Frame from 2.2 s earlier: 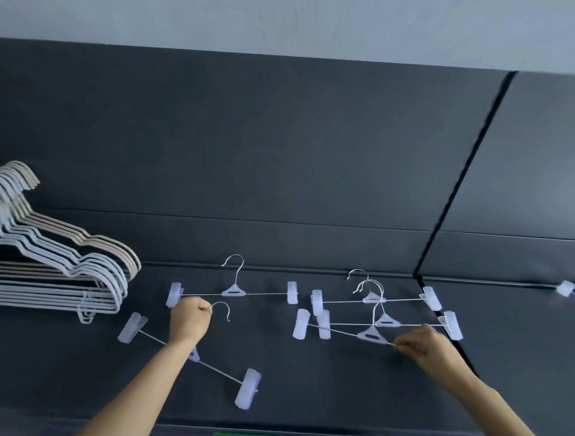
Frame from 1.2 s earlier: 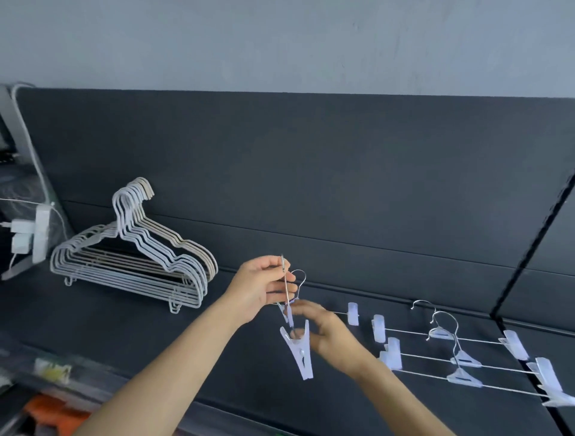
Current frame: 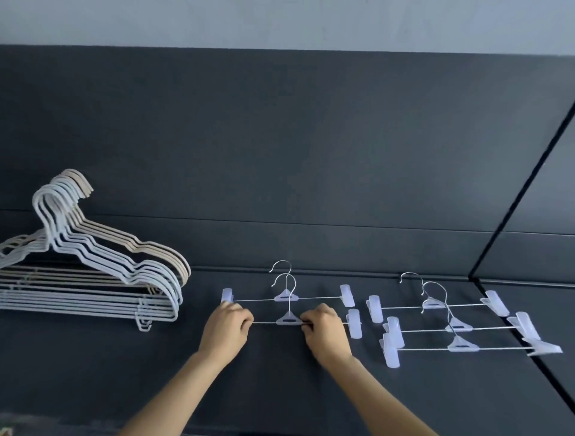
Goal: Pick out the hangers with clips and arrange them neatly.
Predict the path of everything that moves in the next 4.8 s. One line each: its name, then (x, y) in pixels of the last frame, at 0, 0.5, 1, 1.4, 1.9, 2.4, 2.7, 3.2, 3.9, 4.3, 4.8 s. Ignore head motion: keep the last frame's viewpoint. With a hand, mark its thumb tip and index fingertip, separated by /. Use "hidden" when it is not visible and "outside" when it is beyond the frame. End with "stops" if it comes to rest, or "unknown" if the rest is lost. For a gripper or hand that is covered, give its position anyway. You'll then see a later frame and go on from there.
white clip hanger: (458, 326) (458, 326) (458, 326) (539, 333) outside outside outside (520, 335) (458, 330) (424, 326) (424, 326)
white clip hanger: (463, 345) (463, 345) (467, 345) (535, 353) (530, 353) (470, 355) (459, 354) (451, 352) stops
left hand: (243, 323)/(247, 331) (258, 330)/(262, 317) (393, 325)/(385, 309) (467, 355)/(457, 357) (463, 355)/(468, 369) (402, 348)/(407, 366) (400, 351)/(393, 345) (390, 340)/(373, 323) (393, 350)/(382, 329) (500, 375)/(494, 358) outside
right hand: (310, 323)/(302, 322) (329, 323)/(317, 308) (524, 337)/(512, 323) outside/(572, 314) outside (551, 370)/(545, 347) (530, 340)/(540, 342) (509, 337)/(508, 334) (522, 342)/(518, 335) outside outside

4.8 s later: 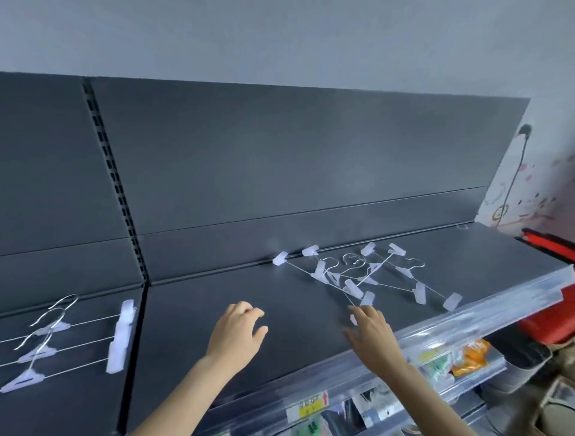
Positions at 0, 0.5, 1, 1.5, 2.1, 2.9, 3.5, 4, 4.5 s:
white clip hanger: (320, 277) (320, 277) (322, 284) (310, 277) (321, 280) (315, 275) (303, 272) (168, 378) outside
white clip hanger: (334, 279) (334, 279) (334, 279) (338, 273) (321, 278) (310, 279) (292, 275) (160, 368) outside
white clip hanger: (374, 268) (374, 268) (374, 268) (374, 268) (374, 268) (368, 265) (369, 251) (275, 291) (72, 387)
left hand: (266, 317)/(264, 303) (328, 273)/(327, 275) (333, 268)/(324, 254) (305, 262)/(316, 262) (337, 259)/(343, 262) (323, 256)/(324, 263) (288, 251)/(299, 248) (151, 325)/(156, 336) outside
right hand: (345, 323)/(348, 302) (406, 292)/(406, 279) (360, 257)/(368, 264) (357, 247)/(357, 256) (345, 258)/(339, 262) (369, 263)/(366, 267) (364, 257)/(381, 253) (271, 296)/(275, 301) (83, 383)/(90, 387)

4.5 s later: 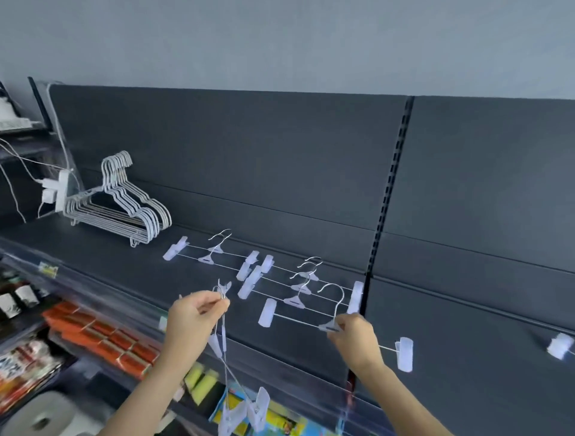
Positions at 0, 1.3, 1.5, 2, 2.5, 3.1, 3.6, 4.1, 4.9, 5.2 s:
white clip hanger: (216, 345) (161, 258) (171, 264) (173, 264) (173, 264) (185, 257) (186, 274) (190, 282) stops
white clip hanger: (224, 338) (183, 267) (187, 265) (190, 269) (197, 273) (201, 272) stops
white clip hanger: (332, 327) (296, 314) stops
left hand: (227, 301)/(229, 300) (184, 240)/(185, 247) (166, 281)/(166, 273) (167, 258)/(170, 247) (161, 255)/(171, 250) (168, 252)/(173, 251) (171, 247)/(177, 245) (157, 286)/(159, 278) (184, 267)/(189, 266) (179, 273)/(181, 265)
right hand: (332, 328)/(345, 336) (198, 275)/(196, 278) (202, 275)/(205, 277) (215, 301)/(219, 283) (239, 275)/(232, 281) (236, 256)/(225, 257) (230, 289)/(215, 285) (229, 285)/(226, 285) (221, 273)/(221, 270) (209, 261)/(210, 266)

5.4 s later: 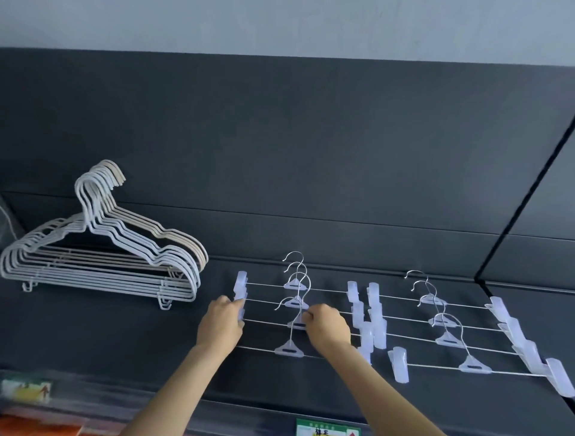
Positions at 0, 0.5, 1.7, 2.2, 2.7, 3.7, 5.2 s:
left hand: (240, 314)/(241, 303) (237, 311)/(240, 304) (300, 348)/(296, 337) (426, 349)/(418, 329) outside outside outside
right hand: (311, 313)/(315, 326) (309, 312)/(309, 318) (366, 359)/(367, 333) (518, 406)/(516, 374) outside outside outside

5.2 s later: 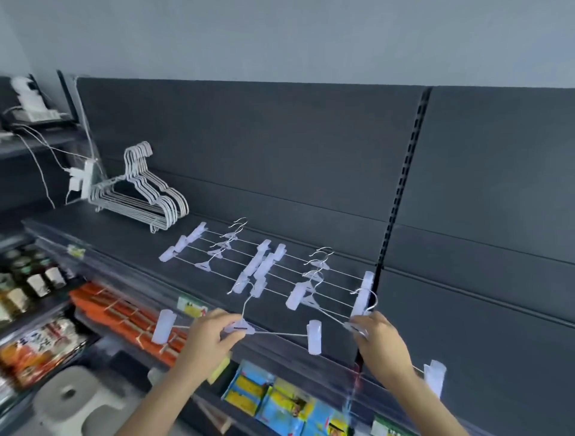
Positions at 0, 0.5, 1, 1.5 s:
white clip hanger: (239, 327) (207, 286) (197, 270) (196, 275)
white clip hanger: (357, 329) (303, 310) (301, 316) (301, 316)
left hand: (242, 330)/(242, 314) (208, 286)/(212, 273) (196, 267)/(200, 261) (196, 271)/(201, 266)
right hand: (358, 329)/(347, 325) (304, 313)/(298, 310) (255, 280)/(257, 271) (235, 285)/(241, 279)

